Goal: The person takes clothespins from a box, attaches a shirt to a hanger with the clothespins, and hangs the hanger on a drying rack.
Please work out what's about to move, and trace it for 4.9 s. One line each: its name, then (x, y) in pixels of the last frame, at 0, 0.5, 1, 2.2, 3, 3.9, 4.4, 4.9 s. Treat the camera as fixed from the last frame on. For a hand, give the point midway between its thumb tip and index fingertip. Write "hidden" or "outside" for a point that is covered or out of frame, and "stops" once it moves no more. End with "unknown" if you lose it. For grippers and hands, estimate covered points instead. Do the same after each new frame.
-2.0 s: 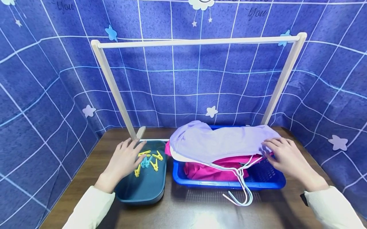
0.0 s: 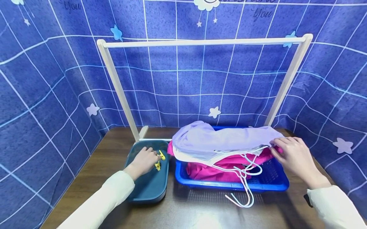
light blue hanger: (245, 156) (245, 145) (245, 135) (239, 121) (239, 118) stops
yellow clothespin: (158, 166) (158, 166) (158, 166) (159, 163) (157, 146) (167, 129) (178, 125) (187, 126)
left hand: (154, 162) (154, 161) (153, 161) (153, 160) (150, 145) (159, 129) (171, 125) (179, 124)
right hand: (268, 147) (269, 141) (268, 136) (265, 131) stops

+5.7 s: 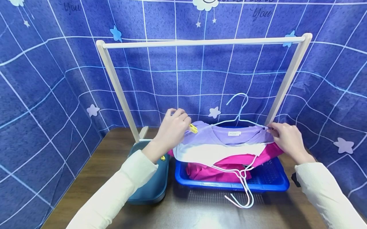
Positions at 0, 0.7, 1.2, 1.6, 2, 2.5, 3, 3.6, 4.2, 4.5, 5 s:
left hand: (185, 125) (188, 127) (187, 127) (187, 125) (178, 126) (160, 134) (152, 145) (155, 152) stops
right hand: (265, 129) (265, 130) (269, 130) (273, 132) stops

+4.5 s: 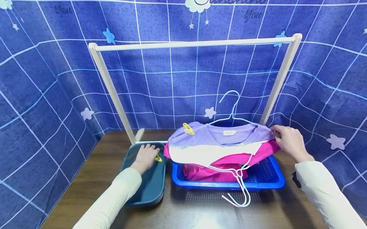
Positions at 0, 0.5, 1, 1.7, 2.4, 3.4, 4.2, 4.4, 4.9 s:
yellow clothespin: (158, 159) (159, 159) (158, 160) (158, 158) (158, 150) (166, 127) (190, 114) (196, 116) (212, 124)
left hand: (152, 155) (151, 155) (151, 157) (151, 157) (151, 151) (161, 126) (184, 113) (190, 115) (208, 124)

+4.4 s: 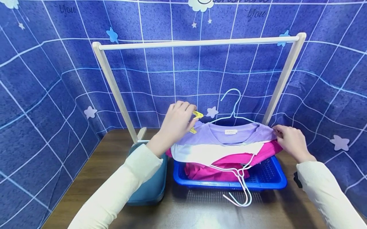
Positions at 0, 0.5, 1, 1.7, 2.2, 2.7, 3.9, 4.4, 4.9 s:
purple T-shirt: (224, 136) (226, 136) (235, 137) (219, 134) (224, 136) stops
light blue hanger: (234, 113) (234, 114) (234, 114) (236, 110) (235, 116) (235, 116) (235, 120) stops
yellow clothespin: (198, 115) (214, 124) (232, 129) hidden hidden hidden hidden hidden hidden
left hand: (192, 114) (210, 123) (228, 129) (251, 128) (265, 124) (272, 124) (278, 127) (281, 129) (278, 128)
right hand: (272, 132) (272, 132) (272, 133) (273, 134) (273, 134) (274, 135) (279, 138) stops

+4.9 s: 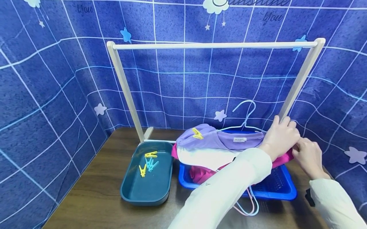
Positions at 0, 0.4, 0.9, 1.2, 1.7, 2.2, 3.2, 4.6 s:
left hand: (290, 135) (287, 133) (287, 134) (285, 136) (274, 132) (260, 137) (214, 123) (183, 141)
right hand: (292, 148) (291, 147) (291, 148) (289, 146) (284, 142) (284, 142) (281, 139) (281, 138)

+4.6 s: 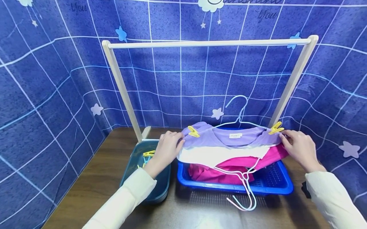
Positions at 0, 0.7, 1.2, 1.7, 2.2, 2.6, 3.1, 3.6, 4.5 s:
purple T-shirt: (231, 138) (232, 130) (236, 122) (237, 116) (239, 112) (240, 108) (241, 108) (241, 108) (239, 113)
light blue hanger: (239, 119) (241, 108) (248, 95) (251, 82) (254, 70) (256, 62) (256, 61) (256, 62) (250, 69)
yellow clothespin: (194, 132) (193, 119) (198, 101) (201, 88) (203, 76) (204, 70) (205, 67) (206, 68) (205, 75)
yellow clothespin: (276, 128) (280, 122) (286, 113) (290, 103) (293, 94) (295, 89) (296, 88) (297, 90) (291, 94)
left hand: (181, 139) (181, 125) (184, 107) (187, 93) (189, 82) (190, 76) (191, 73) (192, 74) (189, 88)
right hand: (277, 135) (283, 129) (287, 121) (291, 112) (294, 105) (297, 100) (298, 100) (298, 102) (295, 106)

